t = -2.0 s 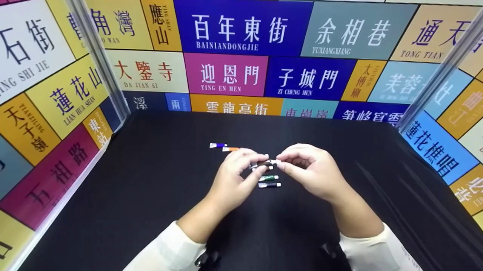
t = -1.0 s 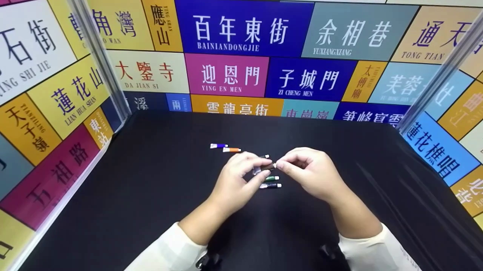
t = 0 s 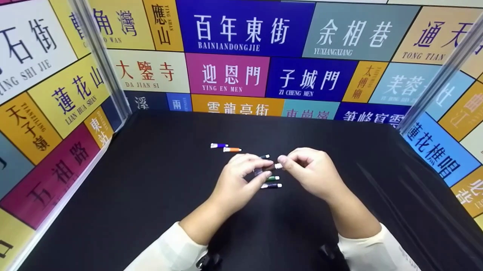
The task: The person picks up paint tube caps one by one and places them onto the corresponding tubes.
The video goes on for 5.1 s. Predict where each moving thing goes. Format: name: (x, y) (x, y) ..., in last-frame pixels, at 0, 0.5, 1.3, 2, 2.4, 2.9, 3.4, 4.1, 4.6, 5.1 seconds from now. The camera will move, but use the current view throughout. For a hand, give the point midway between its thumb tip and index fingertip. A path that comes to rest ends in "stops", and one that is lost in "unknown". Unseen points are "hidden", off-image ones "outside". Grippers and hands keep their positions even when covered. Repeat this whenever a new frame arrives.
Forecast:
dark brown paint tube: (265, 169) (263, 167) (265, 167) (263, 167) (264, 168) (265, 170) (263, 168) (264, 156) (261, 149) (259, 149)
small white tube cap: (278, 166) (277, 163) (276, 165) (275, 163) (277, 165) (276, 167) (275, 165) (276, 153) (272, 147) (269, 147)
left hand: (276, 165) (275, 164) (275, 165) (275, 163) (275, 164) (275, 166) (272, 164) (269, 154) (265, 148) (263, 147)
right hand: (286, 161) (285, 162) (282, 163) (283, 164) (281, 164) (281, 165) (280, 163) (295, 148) (313, 139) (326, 140)

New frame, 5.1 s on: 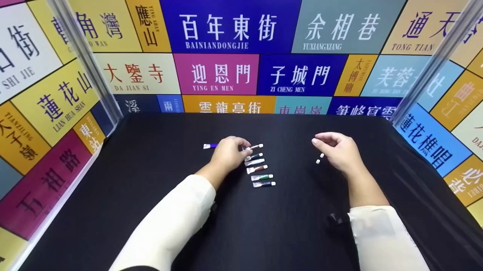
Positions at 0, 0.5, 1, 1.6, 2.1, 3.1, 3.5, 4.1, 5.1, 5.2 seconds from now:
orange paint tube: (223, 150) (223, 150) (223, 150) (223, 150) (223, 150) (223, 150) (230, 149) (227, 149) (235, 146) (238, 146)
small white tube cap: (318, 161) (318, 161) (318, 161) (318, 162) (317, 162) (316, 158) (315, 157) (314, 156) (305, 145) (303, 144)
left hand: (255, 146) (250, 145) (251, 145) (253, 146) (254, 146) (236, 139) (232, 143) (231, 147) (240, 143) (243, 143)
right hand: (318, 136) (322, 143) (321, 152) (321, 158) (321, 159) (320, 153) (319, 153) (318, 151) (307, 141) (307, 140)

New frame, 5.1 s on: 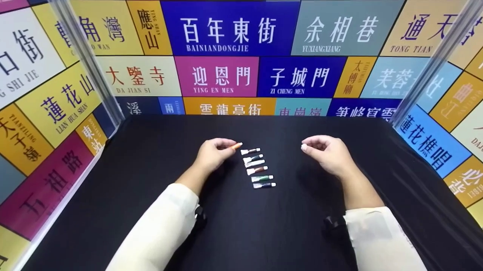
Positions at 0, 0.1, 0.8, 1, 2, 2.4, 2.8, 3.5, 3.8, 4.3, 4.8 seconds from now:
orange paint tube: (235, 147) (238, 147) (257, 153) (260, 154) (266, 157) (268, 159) (272, 164) stops
small white tube cap: (304, 146) (303, 145) (295, 144) (293, 145) (291, 151) (294, 154) (292, 158) (287, 161) stops
left hand: (240, 144) (243, 144) (260, 151) (264, 152) (269, 155) (271, 157) (276, 160) stops
right hand: (307, 142) (306, 141) (298, 142) (298, 142) (296, 151) (298, 154) (298, 158) (291, 160) (291, 162) (292, 156) (289, 160)

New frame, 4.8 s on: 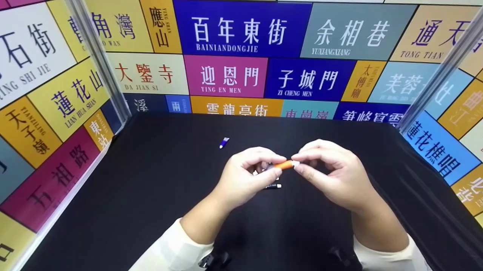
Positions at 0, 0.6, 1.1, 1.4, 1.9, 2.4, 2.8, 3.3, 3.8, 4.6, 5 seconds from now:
orange paint tube: (281, 166) (284, 166) (283, 165) (283, 165) (283, 165) (281, 160) (278, 156) (265, 145) (265, 140) (255, 138) (256, 142)
small white tube cap: (295, 163) (295, 164) (296, 162) (295, 162) (293, 161) (293, 157) (289, 152) (274, 141) (273, 136) (263, 137) (263, 141)
left hand: (287, 162) (288, 164) (287, 162) (287, 163) (288, 163) (286, 160) (281, 155) (269, 143) (268, 139) (259, 137) (259, 139)
right hand: (299, 162) (300, 161) (301, 161) (299, 161) (298, 159) (297, 156) (299, 151) (321, 133) (332, 136) (336, 148) (333, 152)

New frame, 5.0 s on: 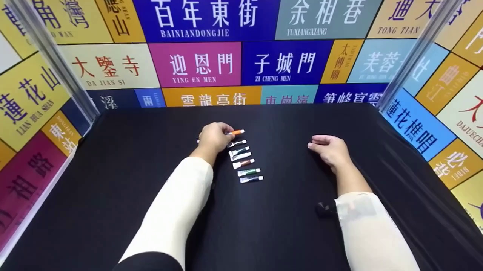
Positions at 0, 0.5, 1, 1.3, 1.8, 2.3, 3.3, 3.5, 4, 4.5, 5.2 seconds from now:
purple paint tube: (198, 140) (198, 140) (198, 140) (199, 139) (201, 136) (202, 134) (193, 128) (194, 128) (200, 129) (202, 132) (207, 138)
small white tube cap: (309, 145) (309, 146) (309, 145) (308, 144) (306, 142) (305, 142) (304, 139) (304, 137) (296, 132) (284, 130) (284, 132)
left hand: (238, 131) (237, 133) (238, 134) (231, 131) (214, 124) (207, 133) (200, 127) (201, 126) (210, 124) (214, 126) (224, 128)
right hand: (314, 138) (312, 143) (313, 142) (312, 141) (311, 139) (309, 138) (308, 135) (307, 132) (300, 127) (289, 125) (289, 128)

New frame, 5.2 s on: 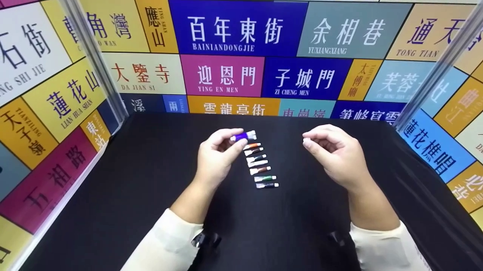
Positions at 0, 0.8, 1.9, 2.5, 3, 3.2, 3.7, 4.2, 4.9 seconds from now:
purple paint tube: (242, 136) (246, 139) (240, 137) (244, 139) (258, 153) (260, 154) (266, 160) (269, 162) (270, 165)
small white tube cap: (305, 139) (307, 146) (306, 147) (307, 151) (304, 153) (303, 154) (292, 156) (288, 159) (283, 162)
left hand: (248, 133) (253, 135) (248, 129) (253, 136) (269, 149) (272, 150) (278, 156) (281, 159) (283, 161)
right hand: (309, 137) (310, 144) (309, 146) (310, 149) (308, 152) (307, 153) (296, 155) (292, 157) (288, 160)

